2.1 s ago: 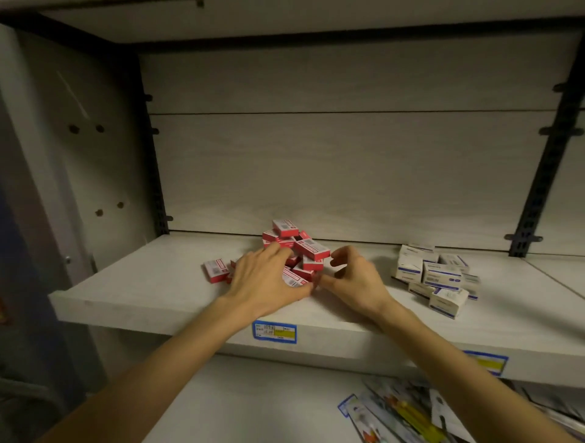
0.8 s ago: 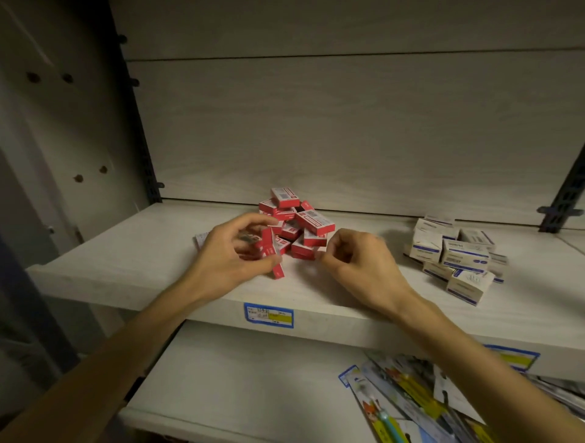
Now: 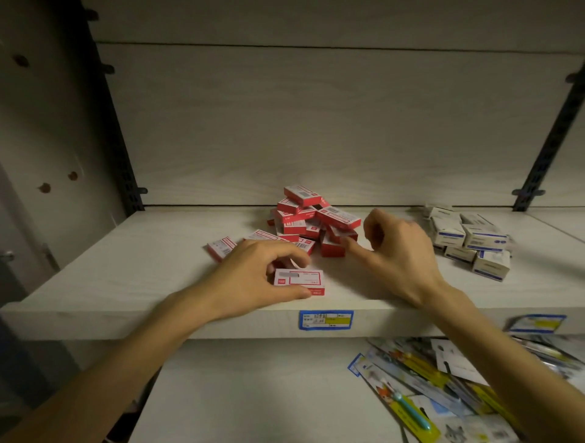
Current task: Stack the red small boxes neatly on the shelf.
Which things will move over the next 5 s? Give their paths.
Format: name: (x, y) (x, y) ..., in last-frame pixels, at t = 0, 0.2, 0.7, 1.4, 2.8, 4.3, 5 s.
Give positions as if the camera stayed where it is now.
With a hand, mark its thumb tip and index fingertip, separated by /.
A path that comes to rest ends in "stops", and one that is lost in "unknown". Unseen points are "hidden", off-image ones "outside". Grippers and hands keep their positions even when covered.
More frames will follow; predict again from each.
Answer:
small red and white box: (300, 281) (304, 278) (316, 278) (320, 279) (322, 293) stops
small red and white box: (339, 217) (338, 217) (353, 227) (357, 266) (367, 291) stops
small red and white box: (343, 234) (343, 234) (343, 234) (343, 234) (343, 234) (361, 259) (362, 267)
left hand: (310, 292)/(313, 259) (310, 288)/(315, 255) (334, 286)/(330, 258) (349, 298)/(322, 250) (309, 261)/(316, 247) (316, 265)/(319, 241) (316, 273)/(308, 229)
right hand: (343, 235)/(370, 240) (329, 235)/(349, 207) (369, 217)/(360, 228) (343, 262)/(365, 249) (358, 234)/(362, 223) (371, 251)/(362, 254) (355, 272)/(351, 259)

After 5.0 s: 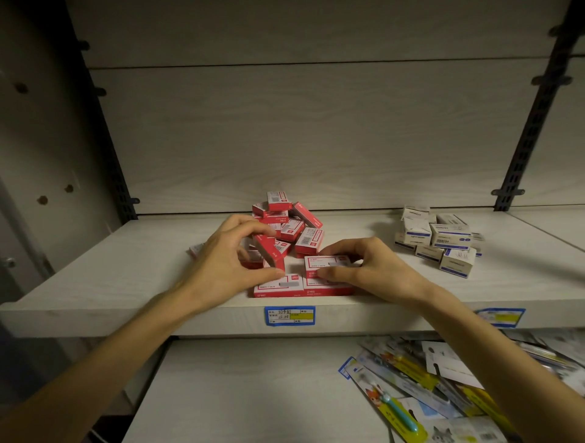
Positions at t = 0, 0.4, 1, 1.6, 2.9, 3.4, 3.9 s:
small red and white box: (270, 251) (277, 270) stops
small red and white box: hidden hidden hidden (240, 259) (285, 239) (340, 243) (348, 248)
small red and white box: (309, 240) (309, 240) (309, 240) (307, 237) (343, 238) (367, 255) (377, 257)
left hand: (282, 272)/(276, 231) (281, 282)/(284, 247) (298, 284)/(284, 256) (247, 269)/(255, 250) (285, 247)/(297, 227) (329, 250)/(356, 233) (350, 258)/(371, 228)
right hand: (319, 271)/(317, 259) (320, 270)/(317, 257) (320, 261)/(317, 250) (304, 236)/(306, 230) (354, 233)/(349, 234) (381, 266)/(373, 226) (361, 265)/(382, 244)

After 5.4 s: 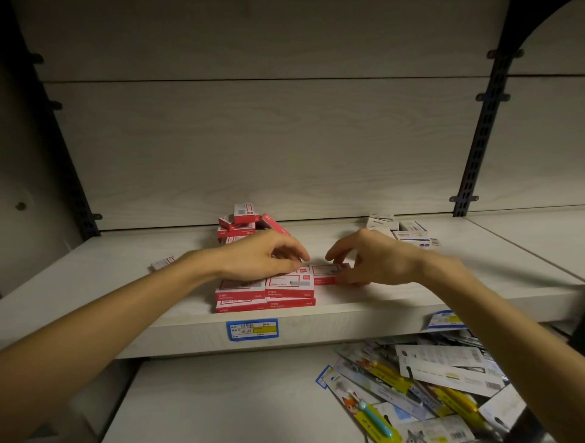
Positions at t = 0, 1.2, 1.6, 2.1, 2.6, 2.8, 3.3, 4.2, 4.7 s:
small red and white box: (329, 272) (283, 271) (283, 271) (283, 271) (283, 271) (283, 271) hidden hidden hidden
small red and white box: (164, 265) (162, 270) (194, 258) (210, 258) (213, 253) (227, 252) (240, 263) (242, 271) (242, 271)
small red and white box: hidden (272, 251) (273, 234) (293, 242) (295, 241) (288, 250) (287, 265) stops
left hand: (298, 262)/(310, 255) (183, 280)/(181, 254) (210, 254)/(206, 241) (220, 237)/(220, 238) (220, 247)/(221, 234) (234, 244)/(247, 235) (251, 262)/(260, 254) (243, 250)/(217, 248) (252, 259)/(225, 224)
right hand: (337, 275)/(326, 255) (263, 260)/(264, 242) (281, 232)/(286, 240) (287, 218)/(292, 225) (298, 221)/(300, 230) (296, 232)/(294, 241) (293, 254)/(294, 259) (263, 252)/(271, 224) (267, 247)/(272, 231)

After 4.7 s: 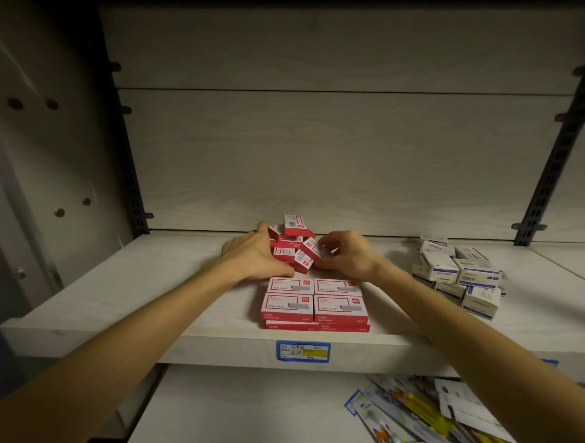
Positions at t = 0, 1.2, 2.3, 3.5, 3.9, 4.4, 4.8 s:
small red and white box: hidden (294, 257) (288, 256) (299, 266) (299, 269) (297, 273) (297, 275)
small red and white box: hidden (322, 248) (340, 249) (329, 261) (327, 253) (344, 258) (349, 263)
left hand: (297, 273)/(270, 234) (304, 267)/(302, 235) (294, 265)/(294, 242) (301, 270)/(300, 256) (292, 275)/(305, 256) (304, 267)/(304, 260) (289, 273)/(277, 270)
right hand: (312, 261)/(317, 245) (328, 267)/(333, 235) (351, 235)/(350, 243) (332, 266)/(338, 251) (332, 266)/(325, 239) (342, 264)/(348, 246) (345, 269)/(351, 249)

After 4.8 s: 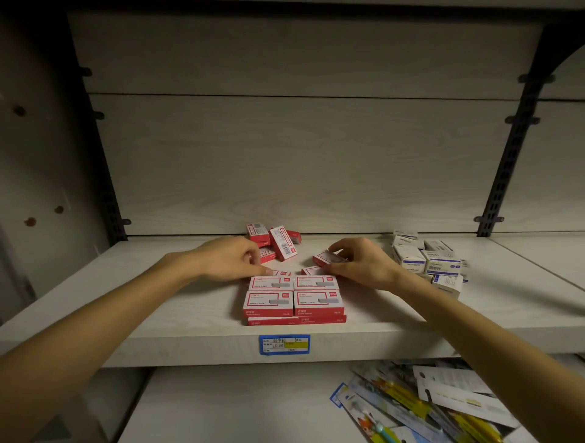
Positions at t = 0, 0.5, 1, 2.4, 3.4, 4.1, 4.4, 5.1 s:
small red and white box: (327, 259) (313, 261) (310, 268) stops
small red and white box: (258, 233) (258, 233) (257, 232) (285, 236) (283, 234) (258, 240) (260, 238) (270, 261)
small red and white box: (283, 242) (283, 242) (282, 242) (311, 252) (305, 249) (310, 249) stops
left hand: (270, 272)/(258, 270) (265, 269)/(261, 273) (262, 240)/(258, 217) (299, 253)/(293, 212) (291, 236)/(295, 232) (262, 252)/(263, 232) (256, 238)/(259, 230) (267, 251)/(271, 247)
right hand: (323, 265)/(329, 246) (316, 268)/(311, 249) (291, 240)/(299, 239) (306, 237)/(306, 241) (313, 252)/(314, 242) (313, 256)/(301, 240) (302, 245)/(318, 234) (312, 242)/(325, 248)

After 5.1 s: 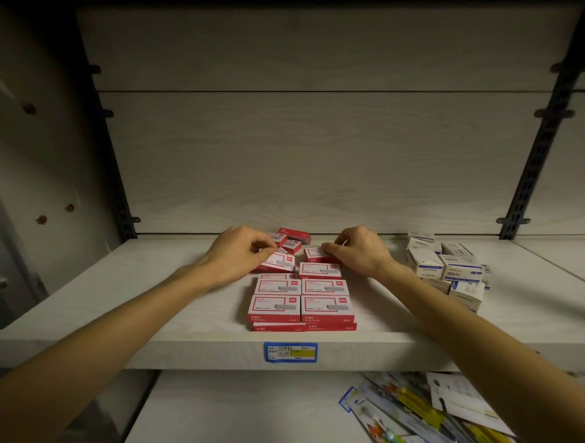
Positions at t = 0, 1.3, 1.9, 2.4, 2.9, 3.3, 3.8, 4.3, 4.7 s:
small red and white box: hidden (225, 249) (215, 254) (250, 248) (268, 245) (281, 258) (279, 264) stops
small red and white box: hidden (248, 258) (242, 254) (274, 241) (326, 254) (323, 254) (314, 260) (313, 260) hidden
small red and white box: (245, 266) (245, 266) (245, 266) (245, 266) (245, 266) (245, 266) (245, 266) (230, 256) (218, 248)
left hand: (275, 252)/(279, 248) (222, 264)/(223, 238) (230, 266)/(236, 242) (241, 247)/(245, 232) (274, 240)/(282, 231) (292, 251)/(298, 257) (283, 256)/(292, 250) (244, 234)/(246, 227) (228, 256)/(218, 239)
right hand: (322, 243)/(335, 249) (258, 246)/(253, 238) (249, 242)/(248, 247) (277, 233)/(271, 231) (328, 226)/(319, 224) (324, 239)/(320, 240) (312, 249)/(310, 253) (312, 241)/(310, 244) (289, 234)/(284, 233)

